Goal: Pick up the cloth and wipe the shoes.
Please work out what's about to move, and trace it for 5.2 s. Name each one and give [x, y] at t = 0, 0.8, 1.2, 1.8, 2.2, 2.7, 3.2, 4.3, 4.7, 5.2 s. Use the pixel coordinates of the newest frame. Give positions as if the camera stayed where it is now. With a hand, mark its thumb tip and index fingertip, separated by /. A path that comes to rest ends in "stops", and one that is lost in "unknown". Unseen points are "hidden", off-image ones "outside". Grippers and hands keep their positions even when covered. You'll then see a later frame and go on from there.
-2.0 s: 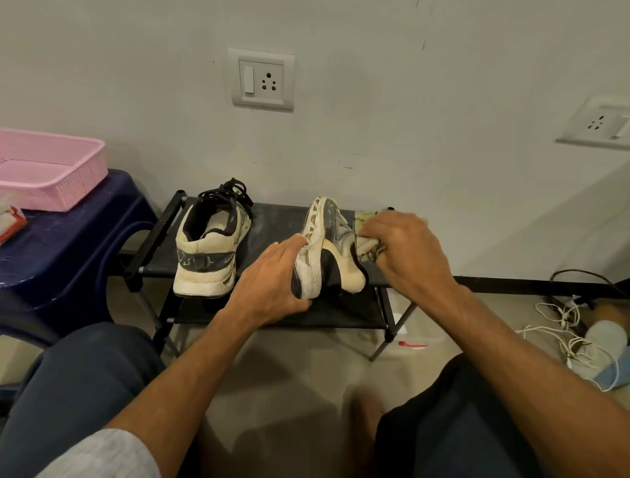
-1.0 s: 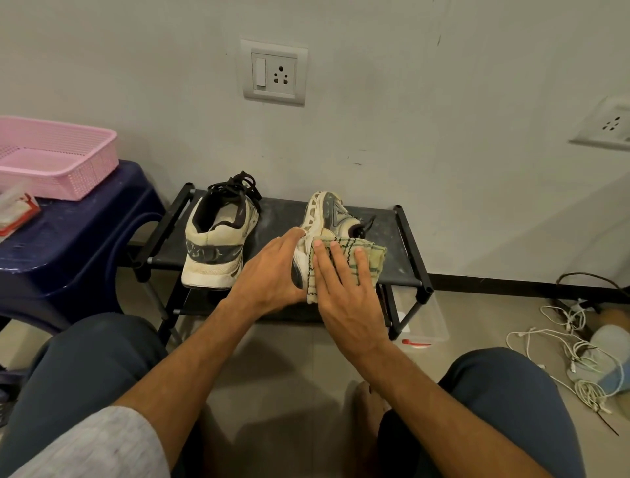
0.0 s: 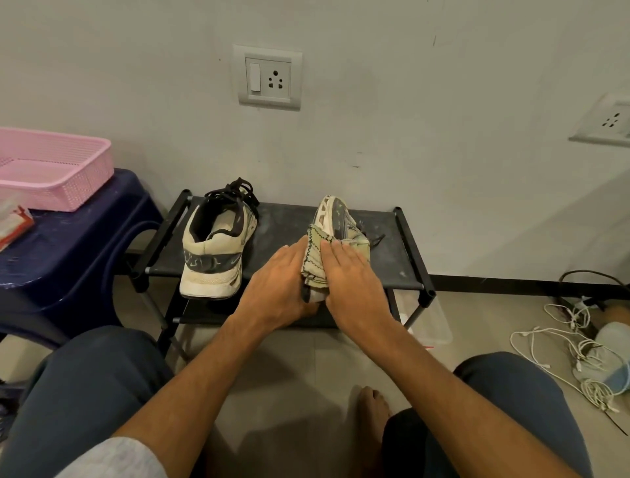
pale green checked cloth: [326, 255] [319, 244] [313, 234] [317, 245] [321, 248] [325, 236] [337, 264] [341, 247] [334, 247] [328, 250]
left hand: [326, 300]/[317, 235] [326, 299]/[311, 246] [323, 301]/[310, 250] [324, 303]/[310, 250] [321, 313]/[310, 248] [320, 309]/[310, 247] [324, 307]/[311, 245] [307, 312]/[316, 241] [301, 315]/[312, 253] [302, 313]/[311, 252]
right hand: [326, 280]/[323, 233] [326, 244]/[318, 236] [327, 238]/[316, 230] [331, 251]/[312, 235] [329, 257]/[316, 236] [333, 240]/[325, 232] [354, 267]/[331, 251] [355, 253]/[340, 227] [339, 259]/[333, 234] [338, 252]/[329, 242]

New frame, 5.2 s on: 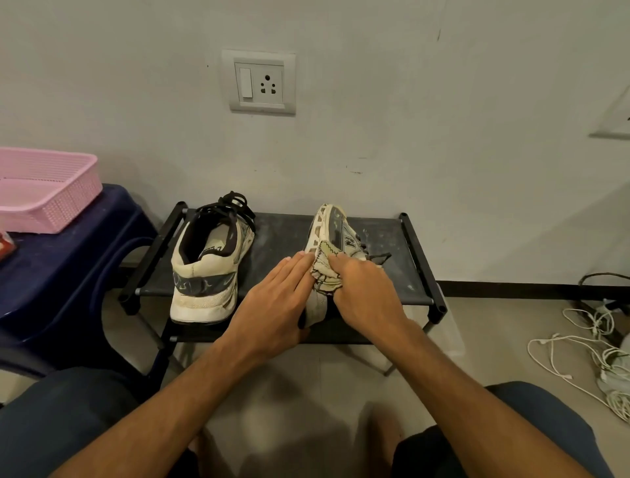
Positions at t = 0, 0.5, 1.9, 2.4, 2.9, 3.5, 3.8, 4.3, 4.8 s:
pale green checked cloth: [328, 268] [314, 243] [333, 265] [336, 257] [384, 247] [340, 260] [343, 262] [385, 249] [327, 286]
right hand: [338, 270]/[329, 258] [320, 246]/[306, 234] [347, 269]/[321, 252] [347, 265]/[335, 248] [402, 255]/[387, 262] [352, 269]/[342, 258] [358, 274]/[348, 264] [403, 254]/[381, 239] [333, 295]/[333, 275]

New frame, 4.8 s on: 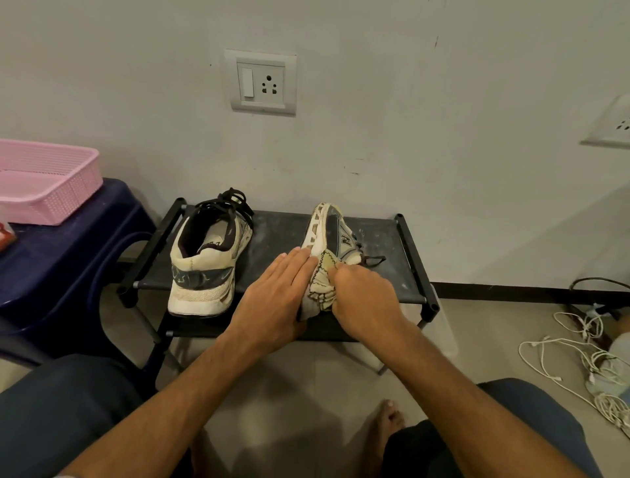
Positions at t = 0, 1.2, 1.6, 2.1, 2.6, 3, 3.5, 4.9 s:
white and black sneaker: [330, 257] [312, 268] [316, 263] [310, 267] stops
pale green checked cloth: [323, 282] [319, 261] [330, 248] [305, 232] [302, 236] [305, 239] [314, 239] [295, 215]
left hand: [304, 325]/[312, 258] [291, 347]/[292, 272] [322, 318]/[309, 237] [307, 320]/[308, 243] [282, 369]/[292, 284] [283, 369]/[295, 286] [283, 364]/[295, 285] [288, 360]/[296, 283]
right hand: [328, 290]/[328, 272] [332, 262]/[314, 241] [346, 251]/[319, 243] [317, 240]/[300, 221] [309, 244]/[297, 229] [314, 244]/[305, 227] [321, 243]/[313, 224] [304, 216]/[302, 212]

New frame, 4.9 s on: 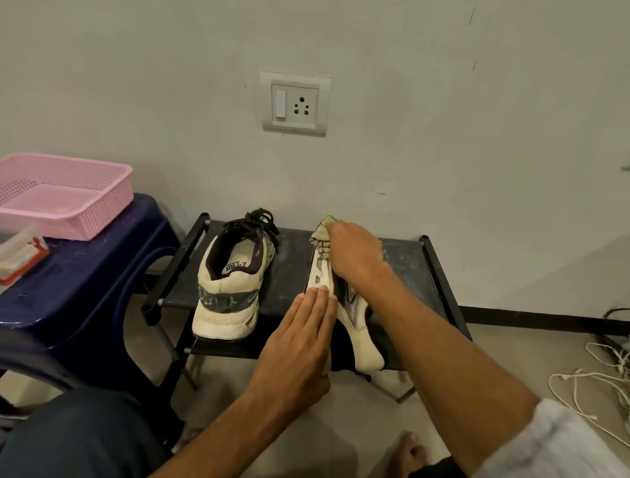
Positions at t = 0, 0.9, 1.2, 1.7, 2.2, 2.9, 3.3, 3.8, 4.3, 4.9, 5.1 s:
pale green checked cloth: [324, 237] [330, 232] [327, 250] [341, 235] [338, 286] [330, 292] [333, 267] [323, 238] [332, 250] [331, 283] [335, 260]
left hand: [314, 392]/[324, 308] [315, 389]/[326, 308] [314, 389]/[324, 309] [316, 390]/[325, 312] [317, 399]/[320, 316] [321, 393]/[325, 315] [317, 391]/[324, 315] [317, 392]/[324, 308] [319, 398]/[323, 311] [316, 400]/[318, 322] [314, 395]/[322, 312]
right hand: [333, 239]/[331, 234] [345, 239]/[334, 223] [336, 257]/[329, 238] [357, 240]/[342, 229] [349, 295]/[339, 284] [333, 300]/[334, 288] [324, 276]/[327, 244] [334, 245]/[327, 222] [346, 259]/[330, 239] [338, 290]/[325, 278] [347, 272]/[335, 241]

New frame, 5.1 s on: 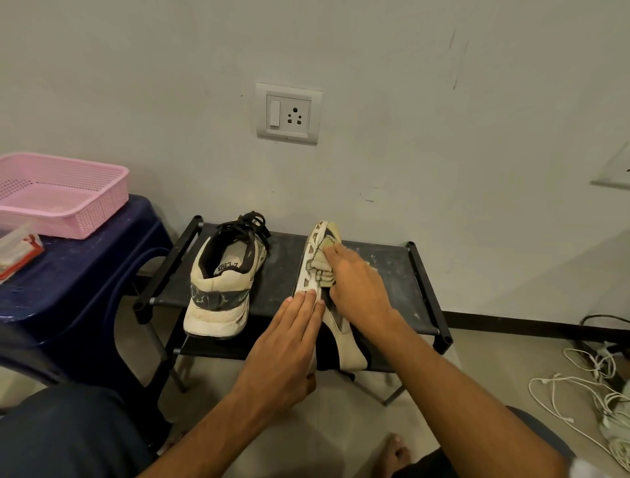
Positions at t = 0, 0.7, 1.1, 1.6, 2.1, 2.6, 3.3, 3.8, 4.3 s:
pale green checked cloth: [324, 262] [334, 324] [325, 281] [320, 265] [328, 270] [331, 266] [329, 279] [377, 285] [330, 288]
left hand: [301, 392]/[310, 312] [304, 395]/[309, 308] [300, 400]/[307, 317] [306, 401]/[309, 313] [312, 373]/[309, 289] [305, 400]/[304, 313] [314, 377]/[312, 296] [314, 390]/[305, 298] [310, 387]/[299, 300]
right hand: [335, 274]/[324, 245] [335, 329]/[325, 295] [327, 289]/[313, 257] [323, 276]/[308, 254] [333, 282]/[325, 265] [331, 284]/[321, 250] [331, 295]/[317, 270] [384, 281]/[363, 252] [319, 304]/[306, 281]

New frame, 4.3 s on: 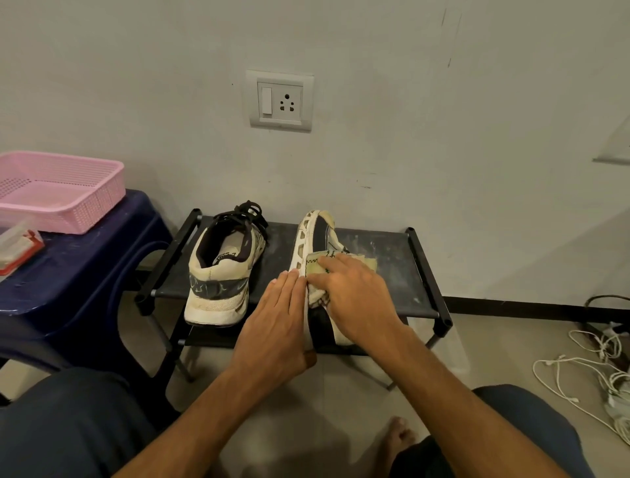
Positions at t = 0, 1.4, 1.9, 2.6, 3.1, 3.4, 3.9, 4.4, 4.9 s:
white and black sneaker: [320, 277] [319, 274] [317, 272] [318, 268] [339, 280] [339, 288] [345, 294] [351, 286] [343, 286]
pale green checked cloth: [326, 273] [344, 314] [399, 266] [400, 261] [392, 265] [382, 271] [396, 267] [403, 262] [366, 282]
left hand: [310, 371]/[297, 286] [328, 346]/[300, 264] [320, 331]/[296, 255] [316, 329]/[300, 261] [355, 318]/[316, 266] [362, 328]/[306, 261] [351, 298]/[360, 271] [332, 260]/[343, 254] [315, 287]/[333, 275]
right hand: [316, 290]/[302, 267] [360, 316]/[334, 318] [414, 278]/[388, 251] [413, 266]/[395, 245] [406, 273]/[386, 246] [399, 284]/[375, 252] [412, 282]/[389, 249] [419, 273]/[401, 243] [387, 288]/[362, 258]

